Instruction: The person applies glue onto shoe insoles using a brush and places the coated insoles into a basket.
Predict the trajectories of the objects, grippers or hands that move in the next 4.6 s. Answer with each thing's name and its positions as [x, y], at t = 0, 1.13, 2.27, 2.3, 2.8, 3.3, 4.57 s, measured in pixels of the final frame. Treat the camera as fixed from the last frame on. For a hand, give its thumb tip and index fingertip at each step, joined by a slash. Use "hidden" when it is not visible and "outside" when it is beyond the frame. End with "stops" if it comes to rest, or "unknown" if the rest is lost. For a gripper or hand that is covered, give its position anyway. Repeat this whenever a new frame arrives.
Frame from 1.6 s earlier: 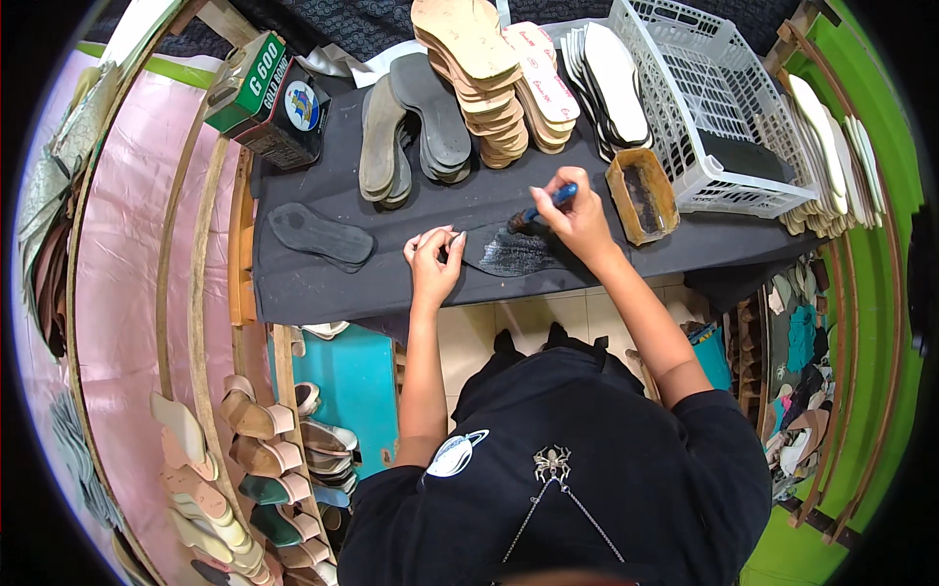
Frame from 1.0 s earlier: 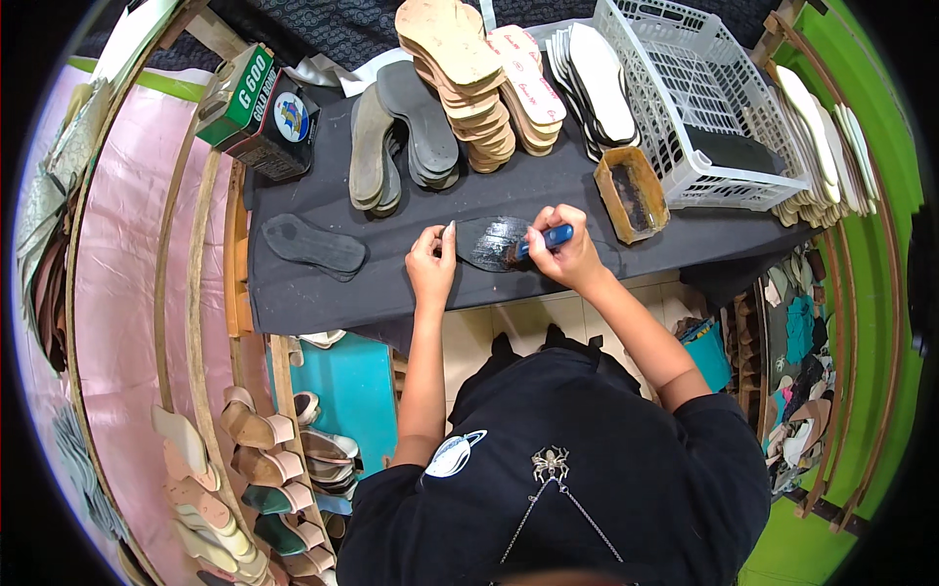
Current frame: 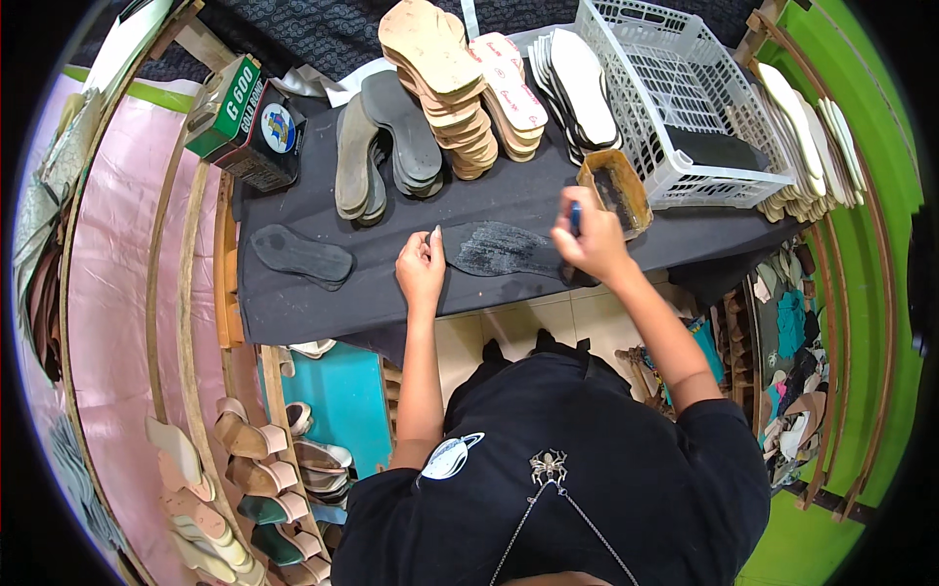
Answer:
blue-handled glue brush: [574, 231] [601, 243] [600, 225] [602, 224] [590, 216] [584, 220] [655, 212]
right hand: [555, 223]/[567, 197] [594, 227]/[612, 212] [584, 210]/[599, 190] [584, 208]/[597, 187] [573, 207]/[583, 183] [572, 209]/[579, 187] [656, 196]/[680, 194]

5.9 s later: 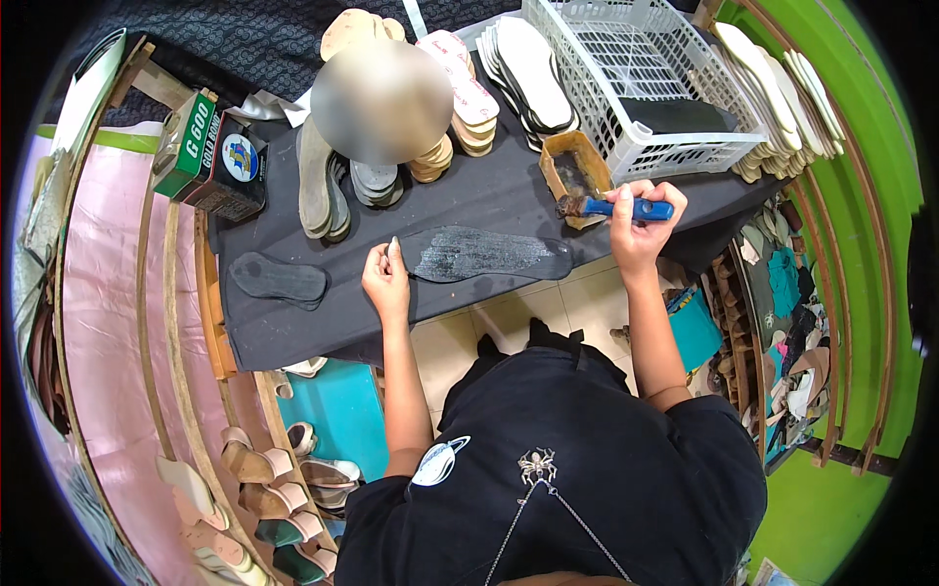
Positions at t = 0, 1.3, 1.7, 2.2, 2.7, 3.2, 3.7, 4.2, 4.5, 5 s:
blue-handled glue brush: [613, 208] [586, 252] [586, 263] [597, 262] [607, 250] [559, 249] [565, 240] [584, 241] [599, 251] [576, 244]
right hand: [617, 193]/[647, 192] [578, 234]/[596, 224] [582, 250]/[599, 238] [597, 244]/[615, 238] [612, 228]/[629, 220] [562, 231]/[580, 222] [569, 219]/[591, 211] [586, 222]/[606, 215] [603, 234]/[621, 224] [581, 230]/[602, 222]

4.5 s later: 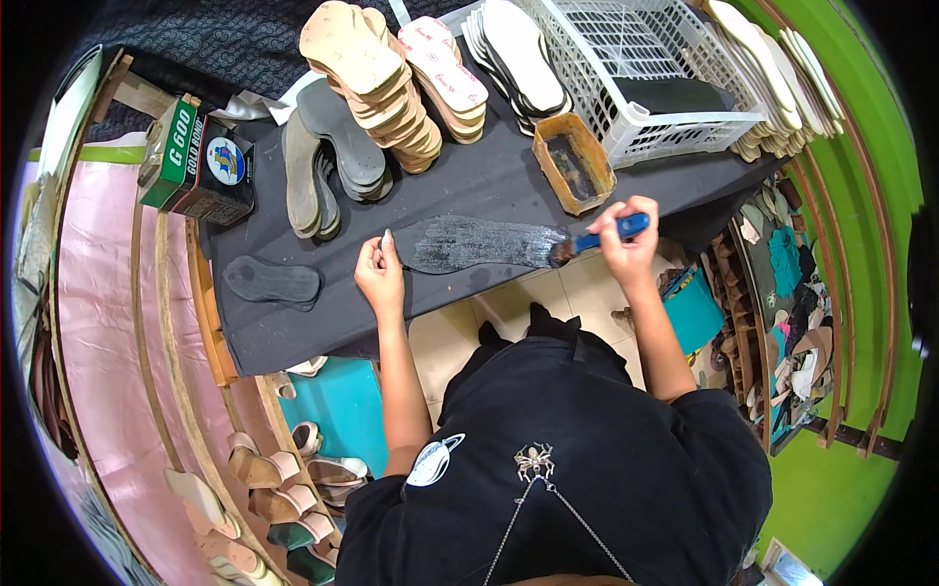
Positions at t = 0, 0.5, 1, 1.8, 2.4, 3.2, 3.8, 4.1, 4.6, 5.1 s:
blue-handled glue brush: [599, 237] [574, 231] [581, 225] [603, 227] [616, 239] [604, 190] stops
black insole: [481, 243] [480, 244] [482, 245] [482, 246] [483, 244] [484, 202] [492, 169] [487, 170] [545, 140] [730, 73]
left hand: [388, 236]/[391, 246] [387, 236]/[390, 245] [388, 237]/[392, 244] [388, 237]/[393, 245] [389, 235]/[392, 244] [396, 158]/[399, 163] [437, 87]/[442, 94] [514, 81]/[504, 89] [599, 37]/[582, 46] outside
right hand: [602, 219]/[620, 208] [579, 216]/[600, 207] [587, 205]/[608, 198] [600, 205]/[627, 201] [610, 217]/[640, 216] [611, 192]/[625, 189] [654, 215]/[671, 202] [629, 163]/[629, 157] [611, 83]/[605, 69] [809, 93]/[806, 88]

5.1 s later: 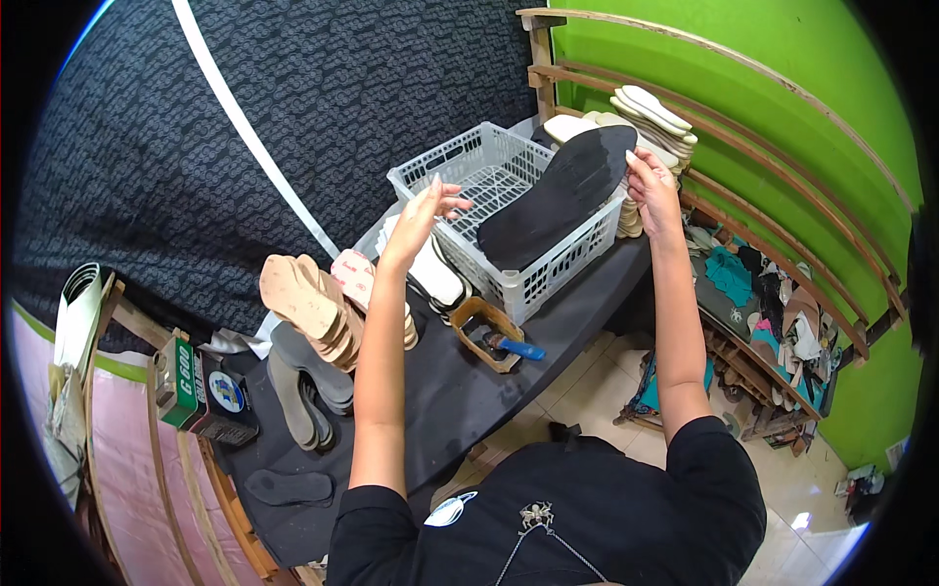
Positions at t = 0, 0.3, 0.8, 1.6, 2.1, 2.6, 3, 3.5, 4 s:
black insole: [559, 199] [557, 210] [544, 247] [549, 228] stops
black insole: [289, 486] [289, 486] [289, 486] [289, 486] [289, 486] [284, 491] [290, 495] [349, 492] [418, 445]
left hand: [437, 179]/[460, 193] [470, 192]/[478, 198] [487, 218]/[487, 216] [419, 305]/[410, 285] [304, 503]/[291, 495] [297, 530]/[299, 516] [298, 530]/[303, 515] [308, 514]/[310, 501] [361, 466]/[368, 463]
right hand: [628, 156]/[626, 152] [619, 169]/[619, 167] [593, 203]/[599, 204] [463, 259]/[465, 252] [329, 466]/[327, 448] [328, 497]/[305, 472] [336, 495]/[313, 472] [415, 476]/[374, 461] [499, 426]/[462, 417]

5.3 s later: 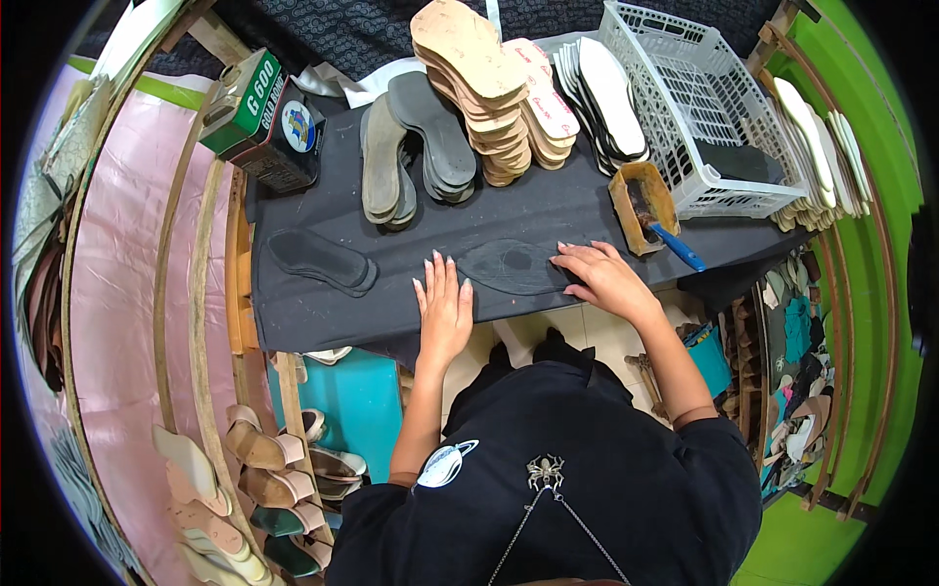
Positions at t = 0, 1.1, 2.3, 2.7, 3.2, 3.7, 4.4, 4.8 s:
blue-handled glue brush: [666, 239] [666, 239] [683, 229] [686, 228] [686, 232] [614, 261] [533, 276] [562, 266]
black insole: [534, 268] [562, 261] [562, 266] [562, 266] [564, 269] [554, 271] [573, 266] [547, 261]
left hand: [469, 288]/[449, 262] [469, 232]/[464, 238] [464, 243]/[460, 249] [466, 240]/[464, 250] [470, 243]/[465, 254] [477, 245]/[468, 254] [485, 254]/[471, 260] [484, 247]/[470, 256]
right hand: [572, 291]/[561, 260] [681, 273]/[711, 259] [713, 248]/[706, 237] [715, 248]/[709, 237] [719, 251]/[711, 238] [650, 265]/[641, 257] [527, 284]/[538, 272] [545, 271]/[559, 257]

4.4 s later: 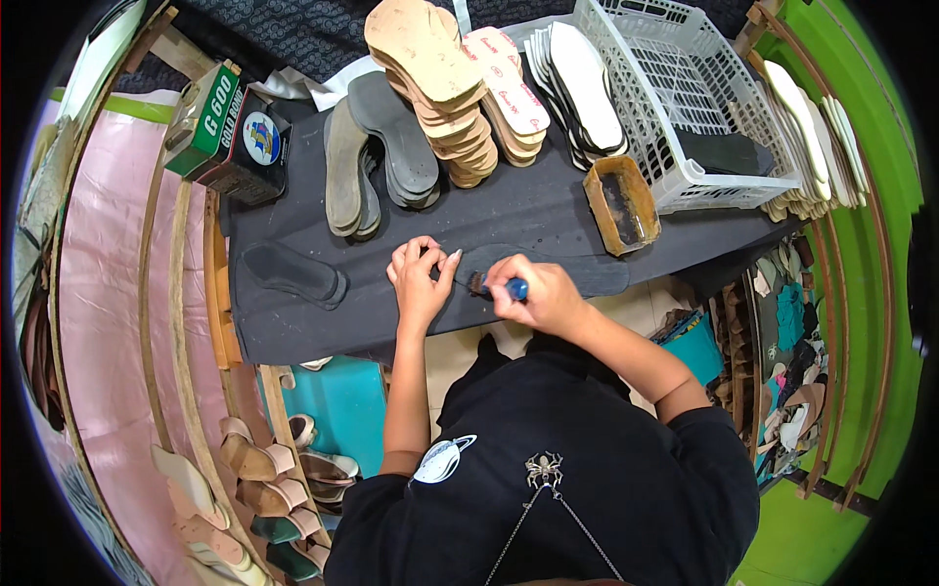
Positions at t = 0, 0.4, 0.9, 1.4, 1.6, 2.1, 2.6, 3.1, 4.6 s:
blue-handled glue brush: [500, 287] [530, 276] [553, 288] [547, 298] [539, 266] [549, 274] [537, 274] [529, 272] [555, 256]
black insole: [546, 271] [519, 267] [527, 269] [528, 270] [518, 269] [524, 267] [521, 265] [516, 264] [524, 265]
left hand: [456, 260]/[442, 266] [454, 253]/[440, 262] [449, 250]/[437, 260] [451, 250]/[438, 260] [449, 248]/[436, 260] stops
right hand: [495, 295]/[505, 283] [513, 281]/[527, 267] [539, 284]/[557, 268] [539, 298]/[563, 290] [519, 265]/[536, 241] [537, 266]/[556, 253] [523, 269]/[540, 250] [521, 266]/[539, 253] [540, 250]/[555, 234]

